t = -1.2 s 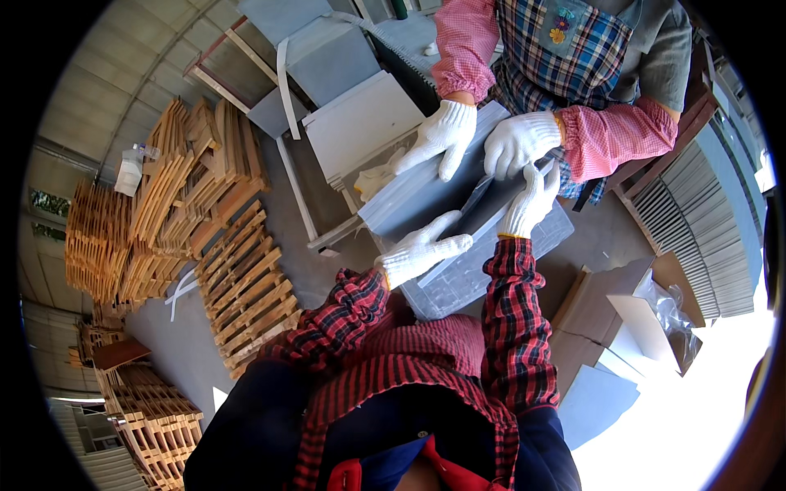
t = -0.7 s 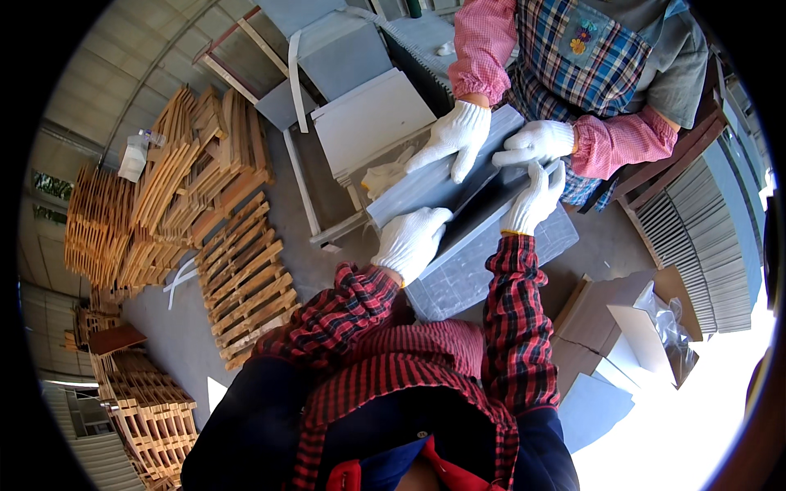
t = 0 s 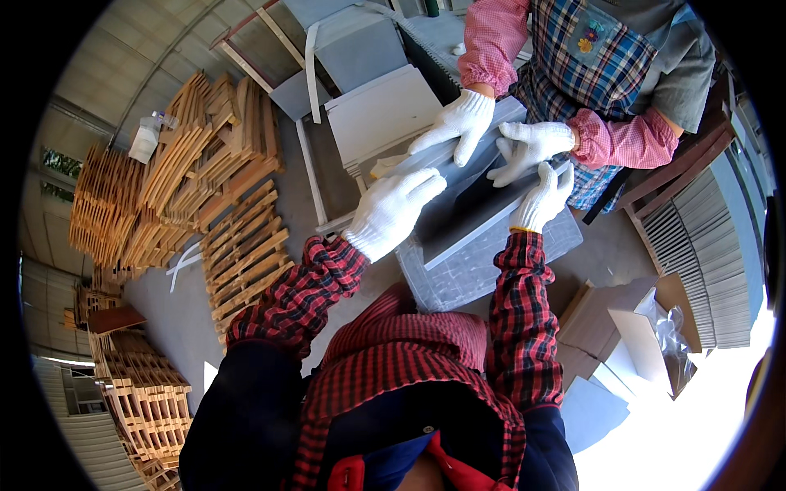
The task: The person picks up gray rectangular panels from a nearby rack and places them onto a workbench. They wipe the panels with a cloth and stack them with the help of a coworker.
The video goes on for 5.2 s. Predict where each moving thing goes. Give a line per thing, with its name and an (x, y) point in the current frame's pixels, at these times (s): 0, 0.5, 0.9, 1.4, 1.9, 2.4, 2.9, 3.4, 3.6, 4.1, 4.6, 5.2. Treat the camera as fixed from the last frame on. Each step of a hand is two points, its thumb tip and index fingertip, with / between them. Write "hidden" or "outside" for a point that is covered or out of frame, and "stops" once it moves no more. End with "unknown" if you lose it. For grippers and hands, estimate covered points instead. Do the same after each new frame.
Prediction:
gray square panel: (473, 218) (482, 215) (473, 214) (492, 235) (484, 255) (489, 341) (453, 398) (443, 397) (428, 395) (381, 387) (416, 455) (515, 472)
left hand: (421, 199)/(437, 182) (415, 205)/(410, 205) (387, 173)/(383, 176) (378, 156)/(372, 159) (379, 152)/(373, 154) (394, 154)/(387, 153) (383, 143)/(381, 124) (354, 368)/(372, 348) (382, 410)/(405, 397) (342, 398)/(355, 389) (363, 423)/(385, 403) (480, 446)/(485, 439)
right hand: (546, 166)/(567, 162) (545, 164)/(558, 160) (536, 166)/(542, 173) (514, 237)/(504, 234) (502, 277)/(500, 269) (483, 381)/(486, 374) (435, 430)/(439, 428) (450, 430)/(445, 424) (445, 428)/(442, 422) (392, 409)/(398, 402) (393, 478)/(399, 475) outside

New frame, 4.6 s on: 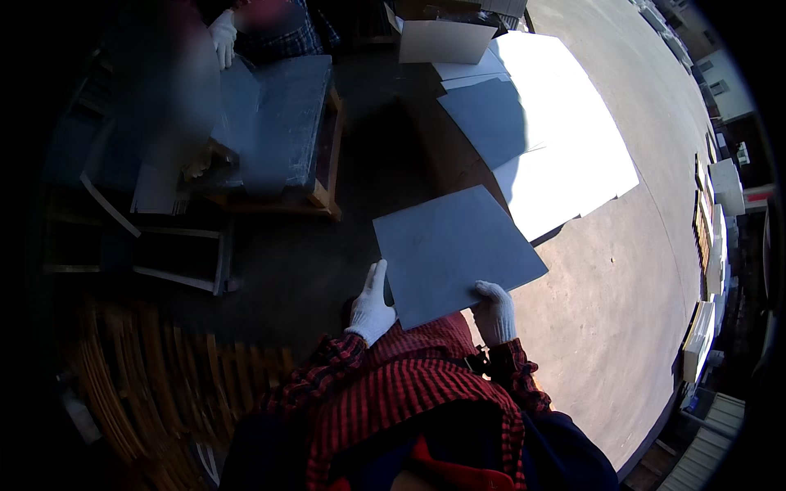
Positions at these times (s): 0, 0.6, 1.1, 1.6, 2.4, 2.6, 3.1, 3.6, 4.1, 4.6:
gray square panel: (454, 252) (517, 176) (498, 121) (486, 130) (481, 125) (485, 124) (466, 128) (461, 125) (489, 185) (464, 394)
gray square panel: (488, 120) (488, 120) (488, 120) (488, 120) (488, 120) (485, 119) (479, 117) (480, 121) (509, 178) (484, 402)
left hand: (398, 301)/(384, 264) (473, 195)/(470, 194) (467, 138)/(463, 138) (465, 141)/(454, 148) (448, 115)/(446, 125) (460, 110)/(449, 122) (428, 113)/(416, 134) (423, 109)/(418, 128) (447, 136)/(442, 152) (511, 360)/(501, 354)
right hand: (477, 287)/(475, 280) (545, 205)/(542, 204) (523, 149)/(520, 151) (518, 162)/(513, 163) (519, 123)/(533, 130) (522, 123)/(535, 132) (501, 128)/(514, 140) (498, 118)/(502, 135) (533, 202)/(525, 218) (437, 439)/(422, 431)

